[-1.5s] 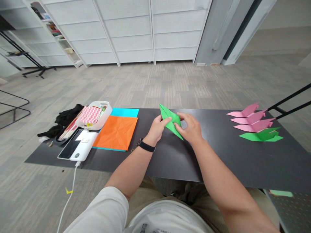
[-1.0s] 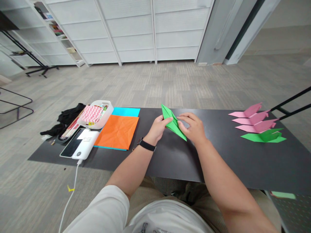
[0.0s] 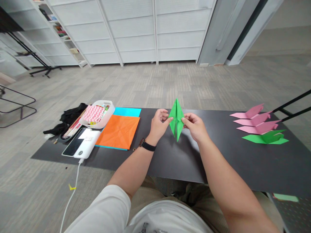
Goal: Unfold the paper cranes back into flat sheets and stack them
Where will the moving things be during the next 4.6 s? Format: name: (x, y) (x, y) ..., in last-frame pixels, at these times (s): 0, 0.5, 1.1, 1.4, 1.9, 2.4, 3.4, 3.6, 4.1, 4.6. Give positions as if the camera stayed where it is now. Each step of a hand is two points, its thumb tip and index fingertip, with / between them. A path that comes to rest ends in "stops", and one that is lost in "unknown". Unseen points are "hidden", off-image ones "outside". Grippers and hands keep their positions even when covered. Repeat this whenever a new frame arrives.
green origami crane paper: (176, 120) (176, 120) (178, 120) (179, 119) (176, 117) (179, 121) (176, 108) (176, 110) stops
left hand: (173, 118)/(168, 112) (175, 121)/(171, 111) (176, 124)/(175, 119) (175, 119)/(175, 117) (175, 121)/(173, 111) (176, 121)/(176, 116) (159, 107)/(164, 109) (155, 108)/(163, 107) (164, 110)/(162, 111) (159, 108)/(157, 113)
right hand: (181, 118)/(182, 119) (179, 122)/(180, 111) (180, 122)/(180, 121) (181, 121)/(181, 121) (180, 121)/(181, 115) (182, 119)/(185, 120) (188, 114)/(189, 116) (188, 115)/(189, 116) (187, 115)/(189, 116) (197, 111)/(200, 111)

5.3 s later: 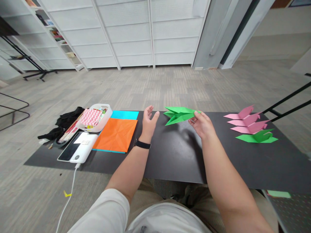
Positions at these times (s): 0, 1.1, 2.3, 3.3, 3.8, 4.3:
green origami crane paper: (179, 115) (173, 124) (174, 121) (173, 132) (167, 124) (173, 139)
left hand: (158, 113)/(152, 107) (162, 114)/(161, 121) (160, 113)/(161, 117) (164, 122)/(163, 120) (159, 112)/(158, 115) (172, 152)/(173, 152)
right hand: (194, 112)/(196, 114) (190, 112)/(192, 114) (186, 116)/(185, 118) (181, 125)/(180, 126) (180, 127)/(179, 127) (198, 115)/(198, 110)

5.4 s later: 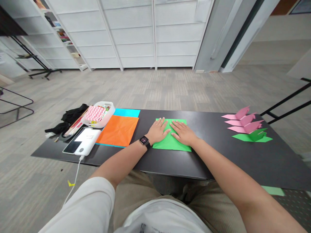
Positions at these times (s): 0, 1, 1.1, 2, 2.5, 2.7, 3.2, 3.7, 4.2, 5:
left hand: (170, 131)/(167, 122) (178, 146)/(180, 131) (178, 148)/(179, 131) (178, 148)/(180, 131) (179, 150)/(181, 132) (178, 147)/(180, 131) (174, 149)/(177, 134) (157, 149)/(160, 131) (158, 140)/(161, 129) (179, 154)/(177, 147)
right hand: (172, 134)/(170, 125) (178, 131)/(178, 122) (178, 131)/(178, 122) (181, 149)/(179, 133) (180, 146)/(179, 132) (180, 146)/(179, 133) (178, 145)/(179, 133) (177, 148)/(179, 134) (181, 138)/(179, 134) (187, 126)/(184, 127)

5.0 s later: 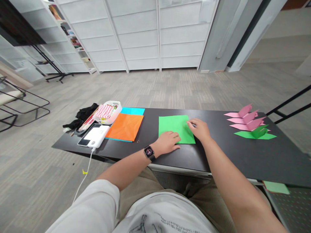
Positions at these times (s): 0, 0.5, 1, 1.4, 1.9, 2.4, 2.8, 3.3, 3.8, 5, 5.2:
green origami crane paper: (175, 129) (175, 124) (130, 121) (138, 136) (130, 129) (126, 127) stops
green origami crane paper: (256, 134) (256, 134) (256, 134) (256, 134) (256, 134) (256, 134) (256, 134) (256, 134) (254, 133) (172, 124) (169, 124)
left hand: (181, 149)/(179, 142) (173, 131)/(172, 132) (114, 127)/(114, 130) (135, 137)/(134, 131) (135, 129)/(130, 121) (134, 128)/(130, 122) (134, 128)/(130, 122) (135, 122)/(133, 117) (175, 121)/(177, 119) (171, 117)/(170, 117) (170, 115)/(169, 117)
right hand: (189, 122)/(187, 124) (203, 118)/(200, 119) (197, 120)/(195, 121) (195, 120)/(193, 121) (194, 120)/(193, 121) (194, 120)/(192, 121) (193, 120)/(192, 121) (194, 119)/(192, 121) (273, 130)/(266, 127) (173, 117)/(171, 120) (177, 114)/(177, 117)

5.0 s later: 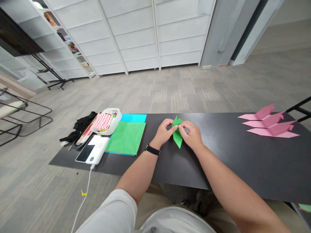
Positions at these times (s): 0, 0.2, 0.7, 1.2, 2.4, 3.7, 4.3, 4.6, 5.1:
green origami crane paper: (177, 133) (175, 132) (177, 134) (177, 135) (183, 133) (180, 121) (179, 123) stops
left hand: (177, 127)/(176, 126) (176, 124)/(175, 126) (181, 129)/(178, 130) (182, 130)/(178, 131) (183, 135)/(182, 131) (181, 128)/(178, 126) (176, 126)/(177, 126) (177, 127)/(176, 126) (178, 126)/(177, 123)
right hand: (179, 127)/(178, 130) (184, 123)/(184, 125) (184, 124)/(181, 122) (183, 126)/(183, 125) (188, 120)/(189, 123) (178, 128)/(181, 128) (182, 129)/(182, 130) stops

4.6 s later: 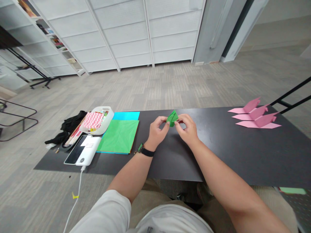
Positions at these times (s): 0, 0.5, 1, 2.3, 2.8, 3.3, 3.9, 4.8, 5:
green origami crane paper: (173, 118) (171, 120) (167, 120) (175, 126) (179, 125) (177, 123) (173, 122) (173, 127) (170, 123)
left hand: (170, 122)/(169, 121) (171, 121)/(169, 119) (167, 122)/(168, 116) (170, 126)/(170, 127) (173, 129)/(172, 127) (171, 126)/(170, 120) (169, 125)/(171, 123) (170, 125)/(172, 126) (169, 123)/(168, 124)

